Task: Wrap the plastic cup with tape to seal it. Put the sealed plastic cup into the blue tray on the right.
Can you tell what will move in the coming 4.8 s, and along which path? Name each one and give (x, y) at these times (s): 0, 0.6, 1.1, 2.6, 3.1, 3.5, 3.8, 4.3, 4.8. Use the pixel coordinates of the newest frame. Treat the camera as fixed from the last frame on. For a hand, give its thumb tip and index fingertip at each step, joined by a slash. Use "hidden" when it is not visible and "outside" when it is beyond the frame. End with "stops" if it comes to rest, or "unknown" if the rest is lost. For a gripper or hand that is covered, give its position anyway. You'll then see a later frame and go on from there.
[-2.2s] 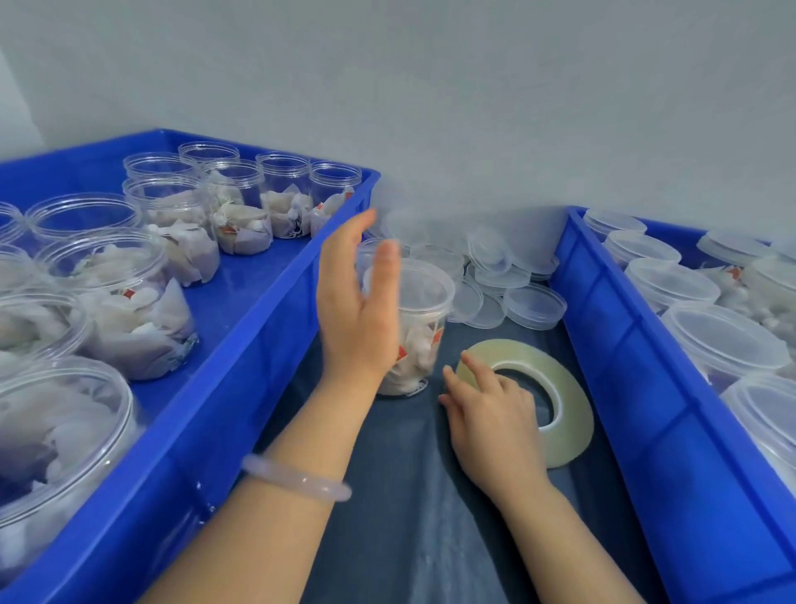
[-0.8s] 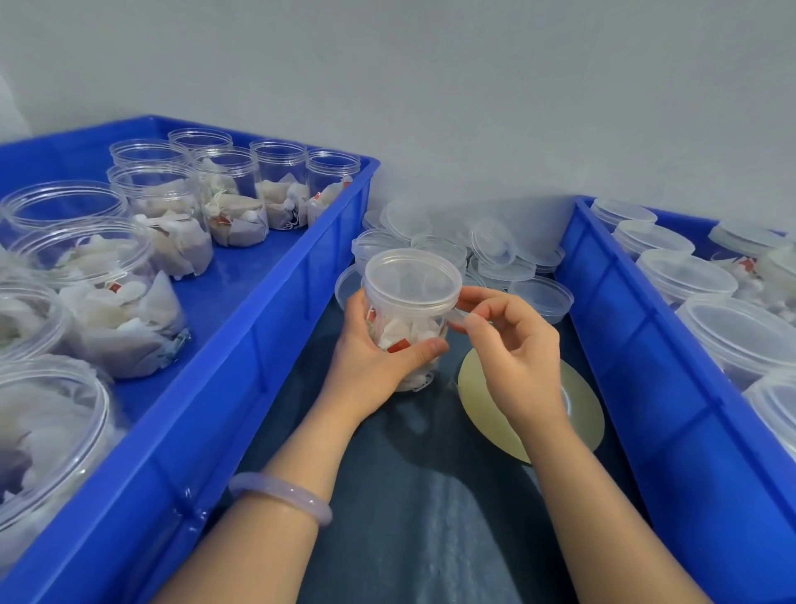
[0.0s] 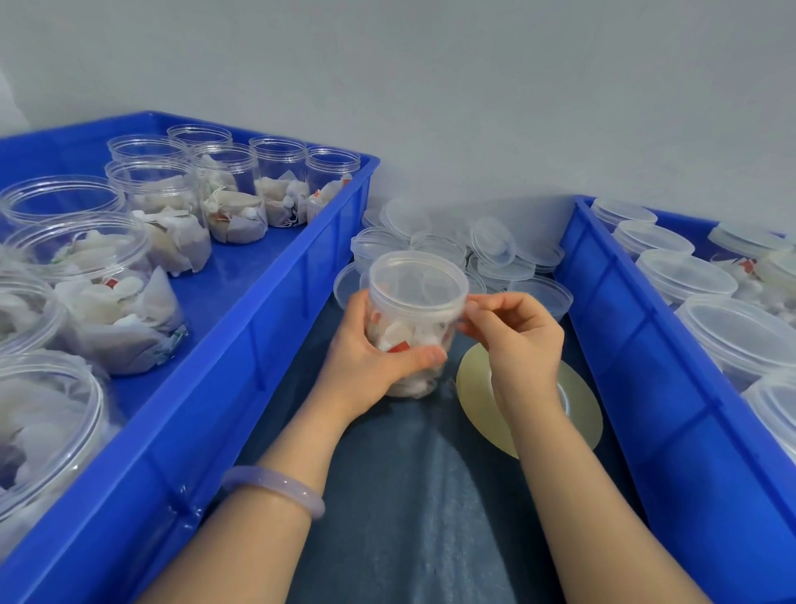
clear lidded plastic cup of tea bags: (414, 326) (428, 333) (437, 337) (403, 369) (409, 369) (410, 368) (411, 365) stops
left hand: (448, 363)/(402, 293) (459, 361)/(421, 294) (476, 371)/(423, 295) (361, 242)/(412, 283) (391, 261)/(435, 279) (396, 246)/(435, 273) (374, 237)/(413, 249) (367, 259)/(377, 245) (395, 276)/(399, 264)
right hand: (464, 311)/(473, 311) (444, 313)/(454, 278) (511, 248)/(469, 253) (458, 256)/(452, 230) (463, 243)/(427, 236) (487, 257)/(437, 239) (478, 233)/(415, 236) (474, 246)/(442, 237) (459, 278)/(421, 279)

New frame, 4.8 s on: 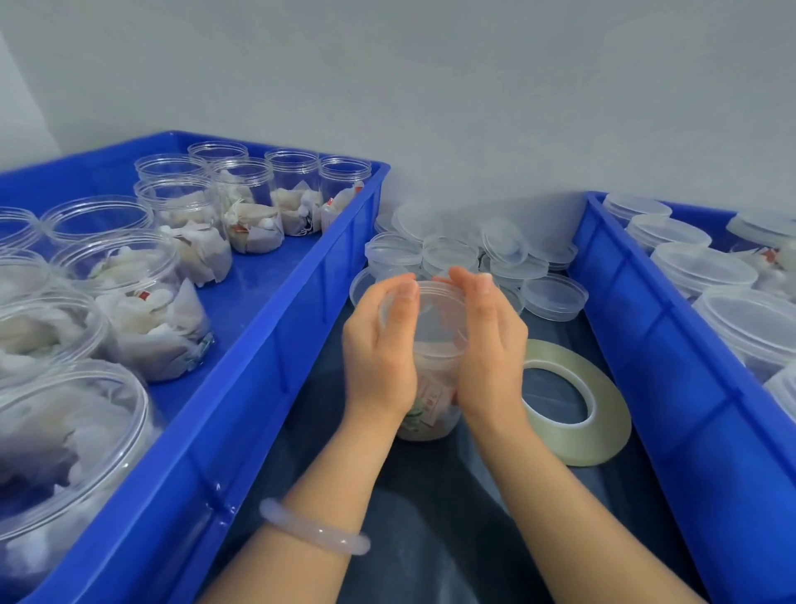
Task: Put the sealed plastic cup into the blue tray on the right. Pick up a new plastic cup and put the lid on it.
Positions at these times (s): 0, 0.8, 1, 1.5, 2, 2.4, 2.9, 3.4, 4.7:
clear lidded plastic cup of tea bags: (433, 361) (534, 274) (733, 227) outside (721, 206) (678, 245) hidden hidden hidden
clear plastic cup of tea bags with red tags: (343, 191) (343, 191) (343, 191) (343, 191) (343, 191) (343, 191) (343, 191) (346, 189) (429, 252)
left hand: (412, 279)/(415, 267) (498, 176)/(527, 159) (710, 97)/(746, 69) outside/(787, 58) (735, 160)/(706, 144) (673, 204)/(689, 204) (472, 208)/(485, 198) (300, 206)/(298, 202) (456, 214)/(396, 165)
right hand: (474, 279)/(436, 281) (615, 172)/(560, 152) outside outside (778, 159)/(755, 149) (708, 204)/(702, 216) (539, 179)/(523, 181) (316, 204)/(315, 207) (417, 212)/(445, 209)

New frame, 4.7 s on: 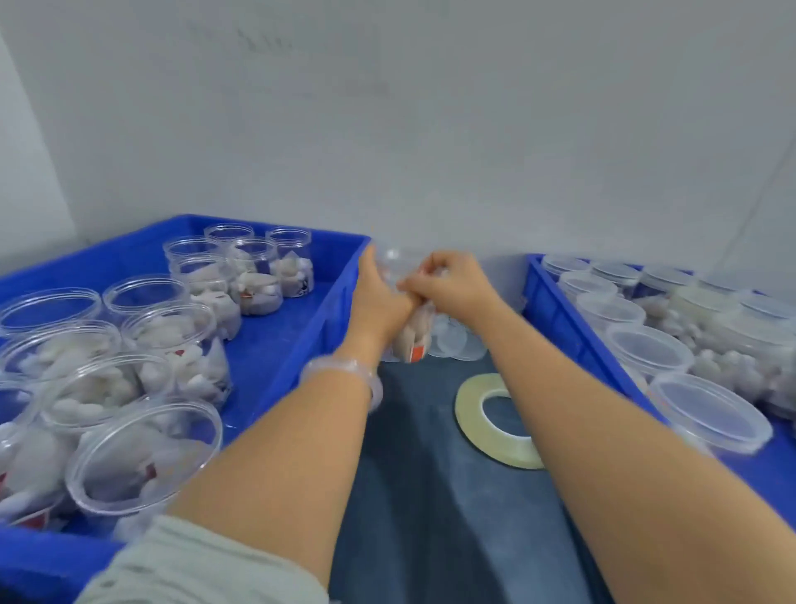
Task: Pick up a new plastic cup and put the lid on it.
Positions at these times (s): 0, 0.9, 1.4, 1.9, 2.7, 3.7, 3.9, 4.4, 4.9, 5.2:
clear plastic cup of tea bags with red tags: (408, 308) (417, 370) (421, 373) (424, 376) (424, 372) (423, 379) stops
translucent round plastic lid: hidden (460, 282) (416, 325) (417, 330) (420, 331) stops
left hand: (427, 280)/(381, 246) (452, 360)/(404, 310) (446, 360)/(411, 315) (442, 369)/(417, 328) (450, 355)/(420, 320) (442, 366)/(415, 331) (448, 367)/(418, 329) (450, 369)/(418, 334) (444, 362)/(433, 342) (446, 356)/(431, 338)
right hand: (399, 281)/(419, 279) (479, 277)/(468, 278) (386, 352)/(395, 306) (382, 343)/(394, 302) (390, 355)/(415, 302) (403, 366)/(391, 306) (395, 360)/(412, 307) (392, 354)/(398, 304) (378, 349)/(390, 308) (380, 345)/(396, 305)

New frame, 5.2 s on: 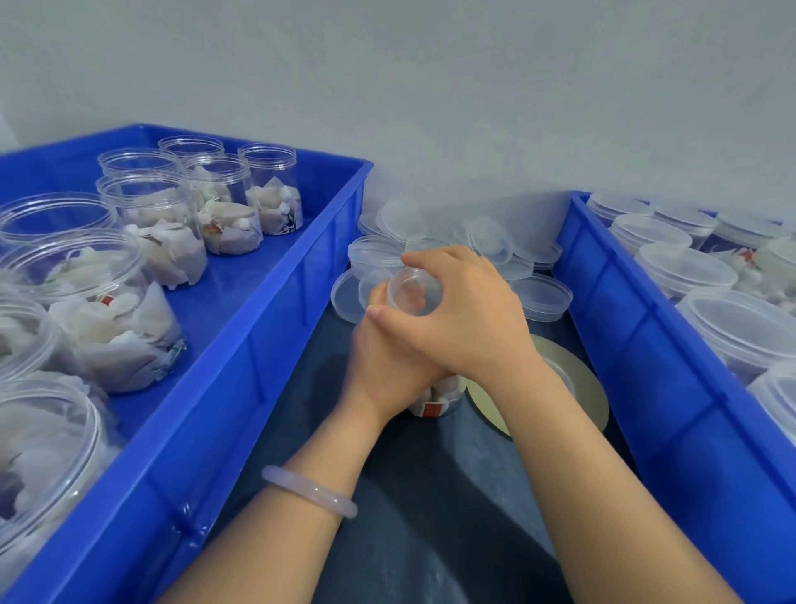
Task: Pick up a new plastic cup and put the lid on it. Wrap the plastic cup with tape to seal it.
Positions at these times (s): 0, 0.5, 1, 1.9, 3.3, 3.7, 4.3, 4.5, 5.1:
roll of clear yellowish tape: (537, 390) (538, 389) (509, 370) (508, 355) (503, 358) (508, 358) stops
clear plastic cup of tea bags with red tags: (430, 347) (402, 320) (402, 313) (409, 319) stops
translucent round plastic lid: (428, 290) (400, 276) (403, 268) (413, 277) stops
left hand: (459, 322)/(440, 293) (454, 320)/(378, 262) (442, 374)/(349, 345) (510, 409)/(478, 314) (475, 365)/(468, 341) (456, 358)/(468, 359) (458, 359)/(463, 355) (464, 366)/(471, 349) (470, 368)/(476, 344)
right hand: (369, 302)/(394, 247) (482, 349)/(486, 353) (460, 382)/(477, 327) (532, 369)/(507, 323) (509, 375)/(491, 341) (493, 375)/(490, 340) (493, 369)/(490, 340) (495, 370)/(493, 340) (500, 368)/(498, 340)

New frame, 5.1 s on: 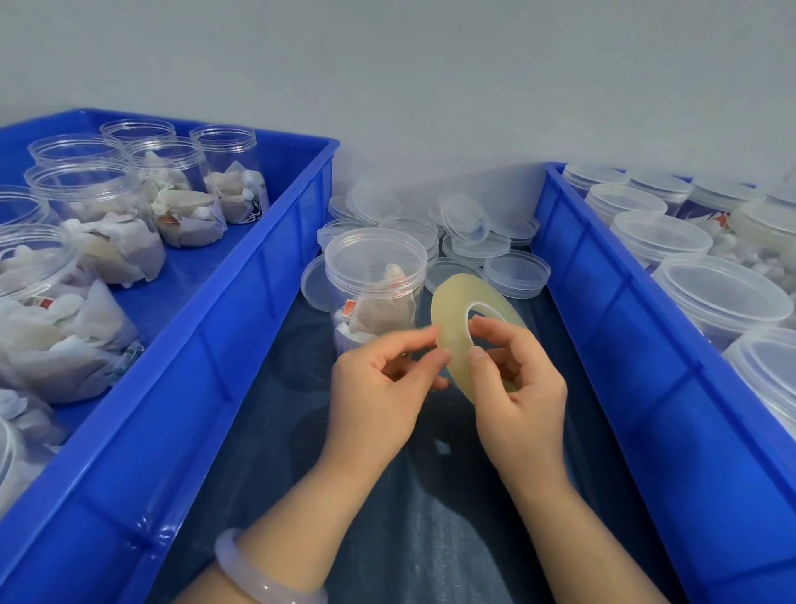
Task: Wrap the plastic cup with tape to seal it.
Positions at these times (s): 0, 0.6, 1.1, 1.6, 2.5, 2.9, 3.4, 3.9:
roll of clear yellowish tape: (480, 338) (476, 329) (464, 285) (470, 303) (479, 337) (470, 337) (517, 302) (452, 307)
clear plastic cup of tea bags with red tags: (374, 303) (374, 303) (374, 298) (366, 316) (363, 328) (356, 331) (361, 335) (365, 334)
translucent round plastic lid: (376, 258) (376, 258) (373, 257) (358, 261) (360, 263) (350, 264) (355, 266) (361, 266)
left hand: (444, 351)/(448, 326) (438, 348)/(445, 358) (409, 306)/(388, 251) (382, 286)/(348, 248) (371, 277)/(334, 239) (345, 283)/(327, 237) (344, 283)/(329, 241) (357, 279)/(338, 235)
right hand: (474, 350)/(470, 321) (452, 352)/(447, 314) (448, 296)/(443, 299) (415, 313)/(417, 325) (468, 228)/(456, 251) (485, 218)/(466, 236) (527, 187)/(508, 203) (389, 312)/(399, 327)

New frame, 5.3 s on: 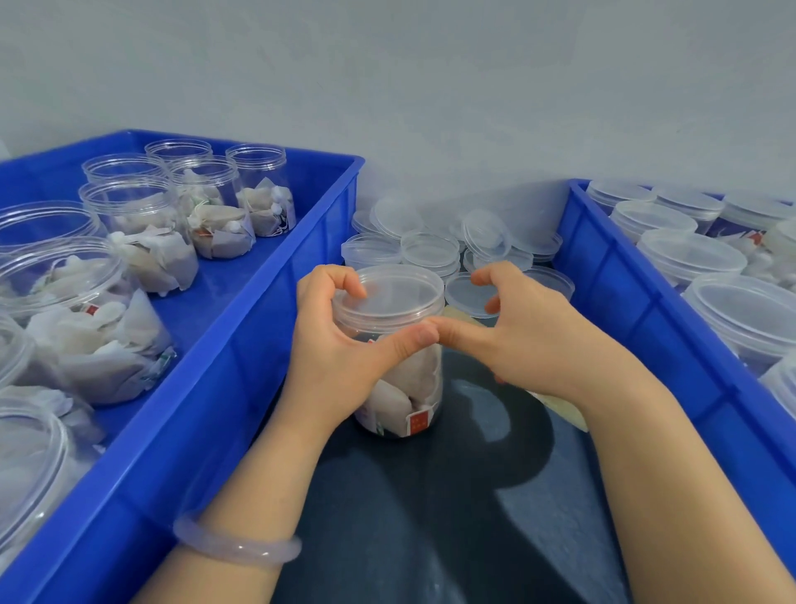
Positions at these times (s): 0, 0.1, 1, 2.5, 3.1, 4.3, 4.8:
roll of clear yellowish tape: (516, 367) (512, 371) (482, 309) (517, 348) (484, 310) (498, 319) (481, 314)
clear plastic cup of tea bags with red tags: (393, 351) (393, 352) (396, 375) (389, 358) (394, 367) (411, 356) (390, 363)
translucent round plastic lid: (388, 294) (388, 295) (392, 301) (385, 295) (387, 294) (413, 301) (380, 295)
left hand: (437, 327)/(368, 292) (435, 327)/(369, 292) (408, 330)/(365, 292) (426, 332)/(367, 264) (427, 329)/(378, 275) (454, 353)/(392, 278) (415, 321)/(360, 272)
right hand: (413, 323)/(460, 275) (412, 318)/(453, 292) (448, 307)/(450, 288) (449, 339)/(427, 287) (458, 313)/(443, 290) (440, 333)/(461, 301) (444, 337)/(430, 284)

